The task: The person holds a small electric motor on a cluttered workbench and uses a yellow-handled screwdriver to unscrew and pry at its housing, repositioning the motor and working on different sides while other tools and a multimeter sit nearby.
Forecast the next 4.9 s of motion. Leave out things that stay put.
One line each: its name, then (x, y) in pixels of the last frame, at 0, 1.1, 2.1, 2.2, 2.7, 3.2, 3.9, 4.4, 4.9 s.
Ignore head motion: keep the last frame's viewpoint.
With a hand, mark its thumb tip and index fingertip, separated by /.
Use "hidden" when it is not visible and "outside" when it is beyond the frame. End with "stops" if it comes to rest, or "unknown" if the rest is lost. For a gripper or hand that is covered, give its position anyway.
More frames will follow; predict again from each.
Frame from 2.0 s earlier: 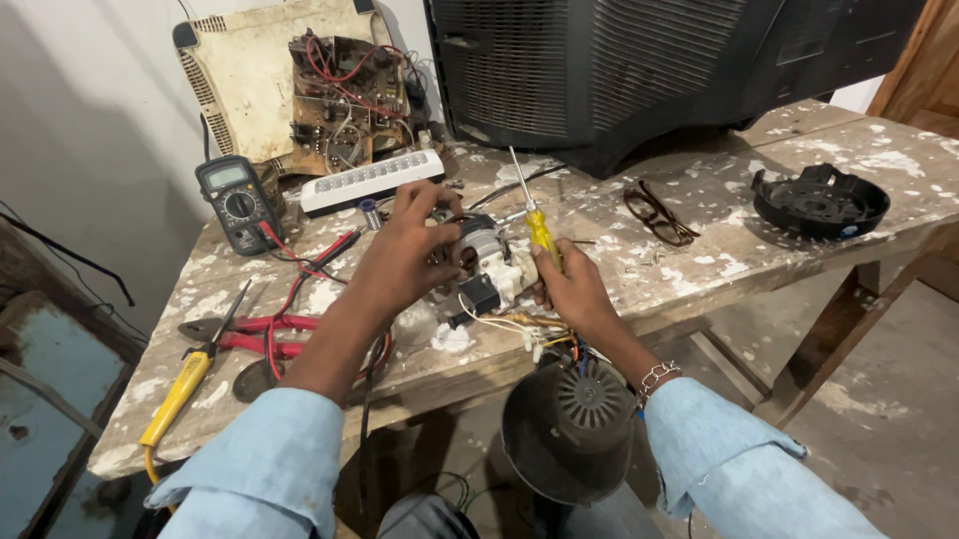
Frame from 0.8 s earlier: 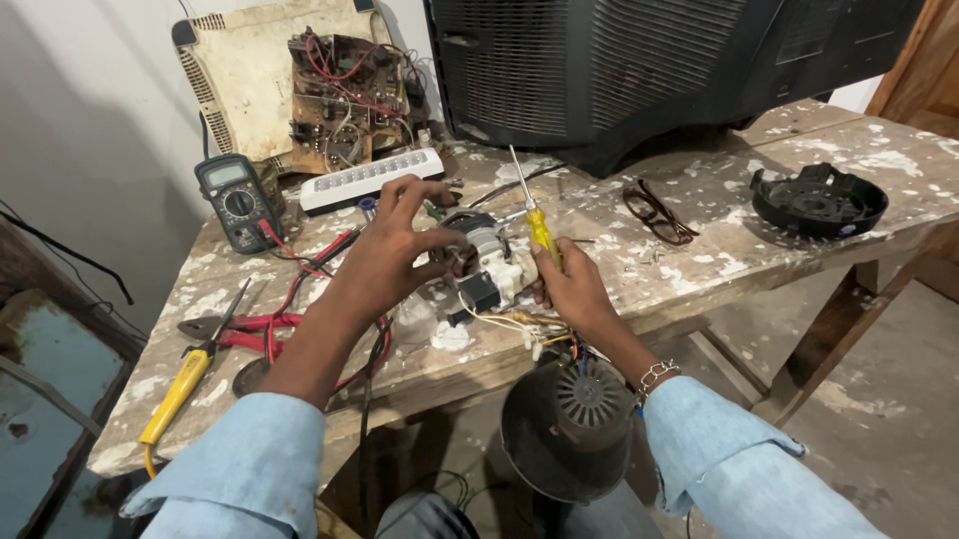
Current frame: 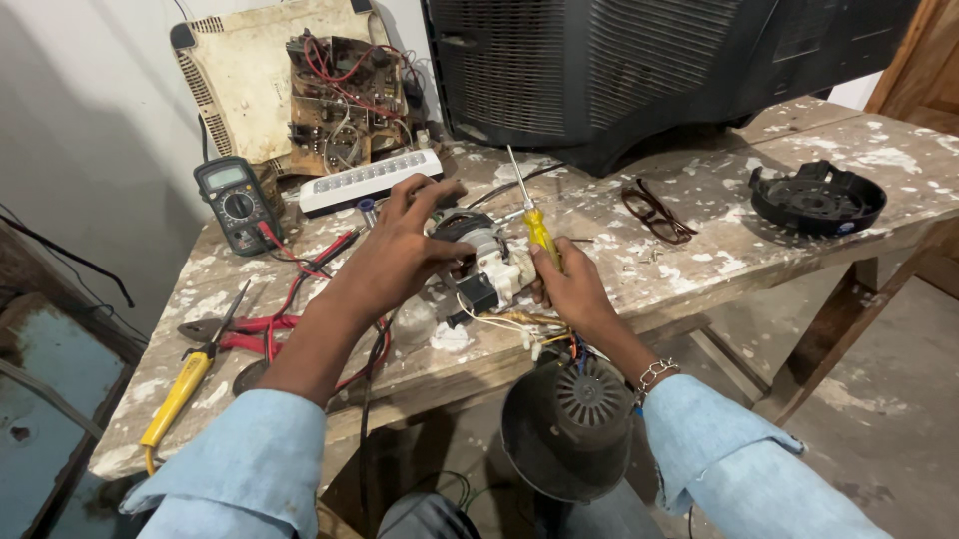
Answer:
yellow-handled screwdriver: (533, 219) (533, 218) (533, 218) (531, 218) (534, 218) (596, 204) (620, 182) (566, 224) (572, 222)
small electric motor: (477, 256) (481, 257) (479, 253) (479, 253) (493, 280) (479, 257) (479, 257) (479, 257) (462, 256)
left hand: (446, 272)/(474, 251) (456, 277)/(459, 260) (446, 286)/(468, 270) (446, 287)/(469, 269) (481, 257)/(514, 227) (543, 182)/(544, 182) (558, 210)/(562, 198) (489, 207)/(487, 195) (458, 253)/(448, 212)
right hand: (534, 248)/(535, 262) (533, 248)/(536, 262) (531, 248)/(532, 260) (531, 249)/(534, 261) (535, 246)/(534, 261) (570, 235)/(567, 232) (600, 207)/(604, 219) (584, 249)/(584, 219) (579, 242)/(585, 219)

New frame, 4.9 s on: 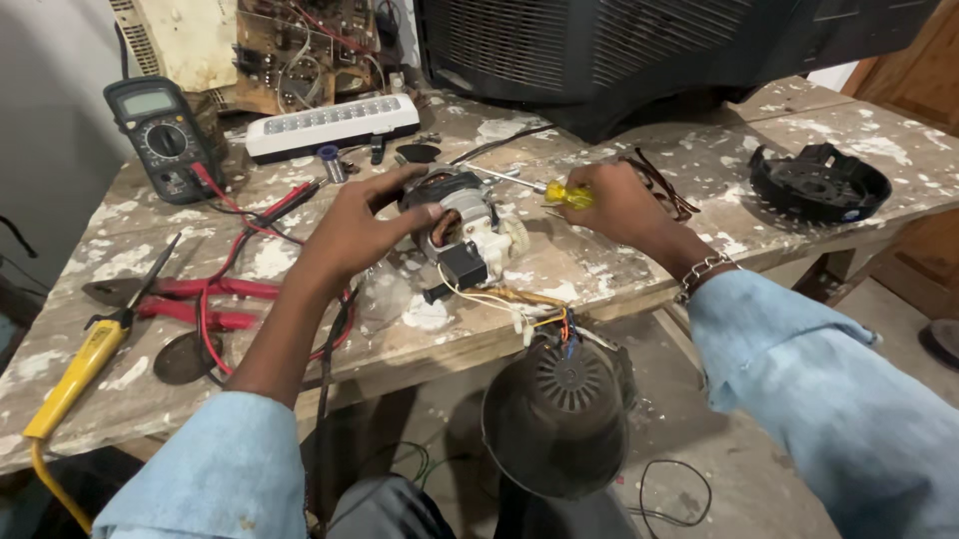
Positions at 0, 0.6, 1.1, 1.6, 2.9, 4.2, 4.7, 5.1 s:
yellow-handled screwdriver: (554, 192) (515, 183) (528, 181) (523, 178) (545, 230) (552, 213) (576, 235) (560, 255)
small electric motor: (454, 219) (452, 215) (464, 211) (448, 200) (473, 182) (466, 216) (456, 220) (457, 221)
black vented motor housing: (556, 416) (556, 416) (556, 416) (464, 433) (485, 437) (507, 444) stops
left hand: (433, 217)/(423, 169) (459, 224)/(417, 182) (471, 210)/(428, 189) (460, 183)/(406, 158) (461, 243)/(415, 128) (445, 238)/(451, 156) (429, 248)/(430, 171) (451, 201)/(428, 155)
right hand: (560, 213)/(568, 189) (464, 258)/(520, 187) (494, 223)/(520, 235) (497, 193)/(514, 217) (551, 196)/(524, 228) (548, 234)/(544, 241) (596, 264)/(595, 232) (585, 287)/(583, 253)

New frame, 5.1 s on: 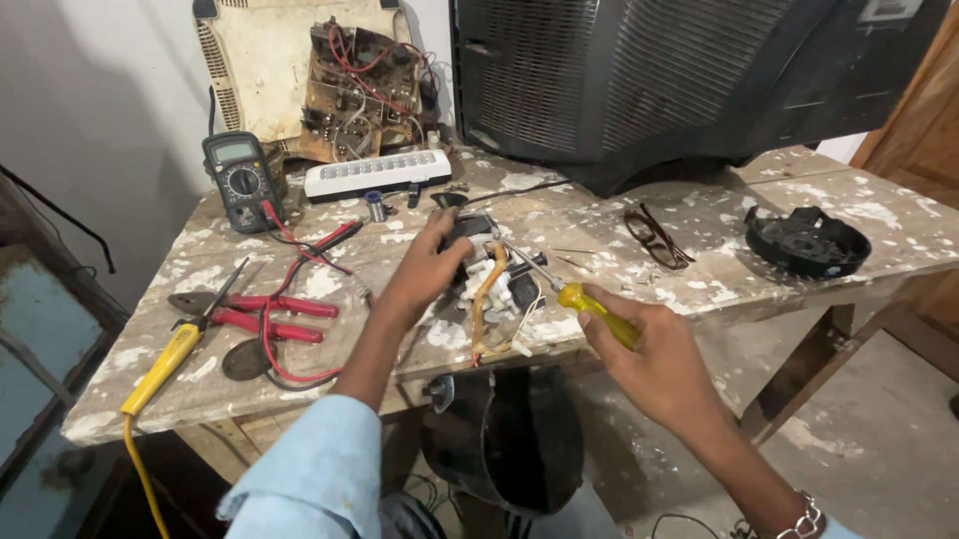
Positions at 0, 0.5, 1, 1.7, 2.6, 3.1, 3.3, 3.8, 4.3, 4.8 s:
yellow-handled screwdriver: (571, 295) (566, 302) (560, 303) (564, 302) (548, 300) (555, 286) (565, 276) (570, 262) (556, 284) (563, 297)
left hand: (475, 242)/(457, 202) (493, 248)/(452, 212) (472, 245)/(432, 212) (474, 244)/(437, 212) (485, 247)/(480, 226) (490, 249)/(485, 227) (489, 250)/(483, 230) (489, 249)/(484, 228) (498, 244)/(484, 232) (497, 247)/(491, 227)
right hand: (592, 325)/(592, 294) (580, 331)/(585, 294) (571, 336)/(576, 292) (571, 334)/(578, 293) (559, 304)/(543, 310) (548, 292)/(562, 293) (565, 297)/(575, 288) (600, 257)/(584, 286) (586, 300)/(580, 311) (584, 320)/(585, 333)

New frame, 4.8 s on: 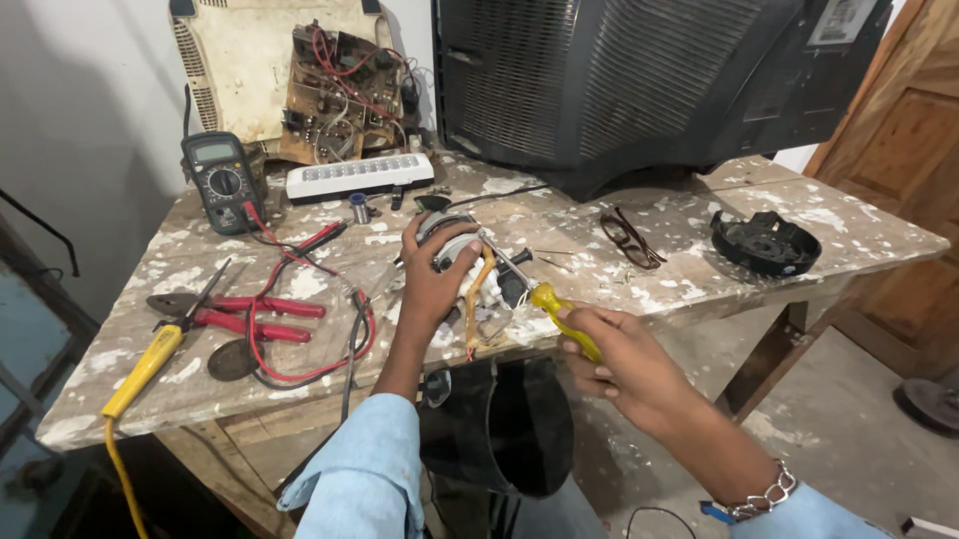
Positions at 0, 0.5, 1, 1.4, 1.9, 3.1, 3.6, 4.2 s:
left hand: (478, 249)/(472, 229) (479, 250)/(472, 231) (478, 250)/(472, 230) (476, 249)/(472, 227) (477, 249)/(471, 225) (476, 250)/(473, 230) (474, 250)/(500, 237) (469, 241)/(490, 228)
right hand: (563, 319)/(565, 331) (561, 322)/(561, 332) (554, 308)/(557, 326) (542, 290)/(536, 314) (549, 333)/(545, 284) (565, 323)/(533, 282) (563, 320)/(533, 298) (561, 300)/(565, 273)

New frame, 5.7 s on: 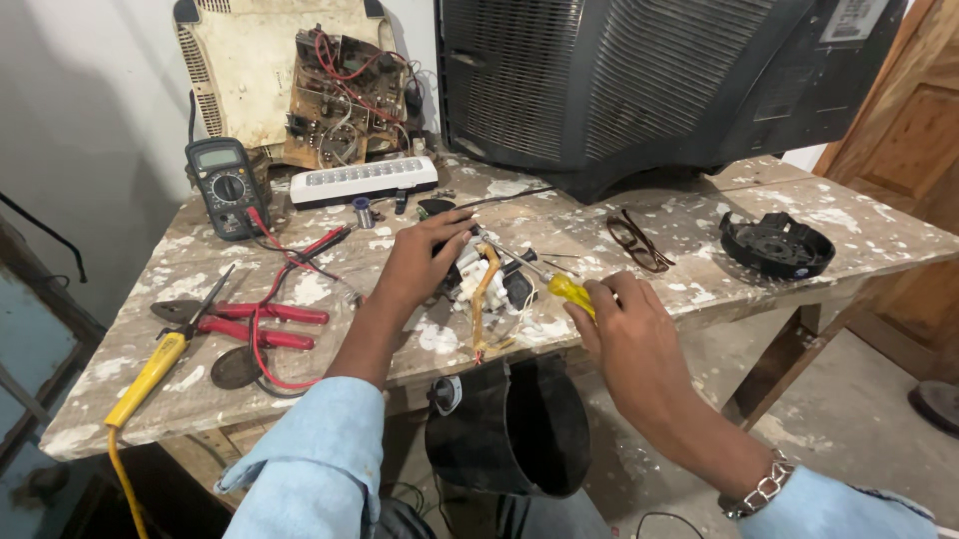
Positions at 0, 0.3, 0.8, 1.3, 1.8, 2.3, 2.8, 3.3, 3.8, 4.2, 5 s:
yellow-handled screwdriver: (560, 286) (556, 294) (556, 275) (545, 280) (529, 310) (539, 299) (547, 280) (550, 280) (542, 275) (550, 289) (537, 292)
left hand: (464, 241)/(471, 220) (464, 241)/(472, 221) (462, 240)/(470, 222) (475, 243)/(498, 238) (463, 244)/(487, 237) (461, 247)/(479, 237) (471, 239)/(480, 216) (464, 238)/(486, 234) stops
right hand: (571, 310)/(588, 289) (569, 328)/(557, 306) (574, 284)/(581, 274) (581, 321)/(546, 293) (570, 302)/(564, 297) (562, 319)/(563, 334) (586, 313)/(544, 279) (578, 297)/(583, 276) (567, 310)/(545, 269) (561, 314)/(556, 325) (554, 321)/(548, 289)

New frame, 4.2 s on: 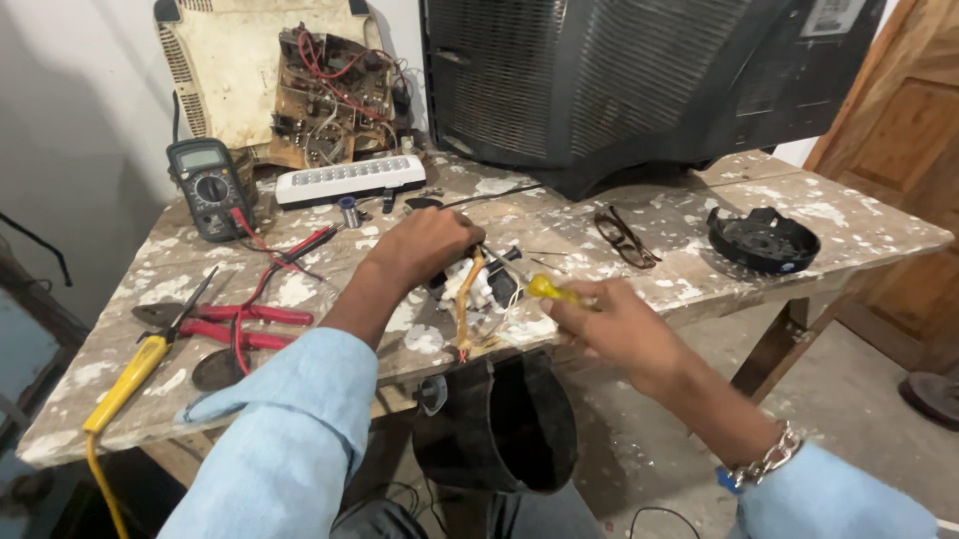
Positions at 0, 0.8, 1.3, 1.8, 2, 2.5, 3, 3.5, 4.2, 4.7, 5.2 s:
left hand: (454, 239)/(465, 237) (455, 243)/(472, 236) (448, 233)/(460, 216) (455, 234)/(456, 221) (454, 234)/(455, 222) (456, 233)/(456, 222) (456, 234)/(454, 221) (457, 232)/(457, 221) (450, 245)/(467, 239) stops
right hand: (551, 311)/(546, 322) (543, 319)/(536, 287) (556, 309)/(547, 298) (538, 302)/(561, 267) (542, 298)/(561, 304) (537, 307)/(565, 305) (534, 312)/(571, 302) (570, 324)/(547, 281) (530, 317)/(522, 286) (557, 300)/(543, 318) (555, 304)/(570, 254)

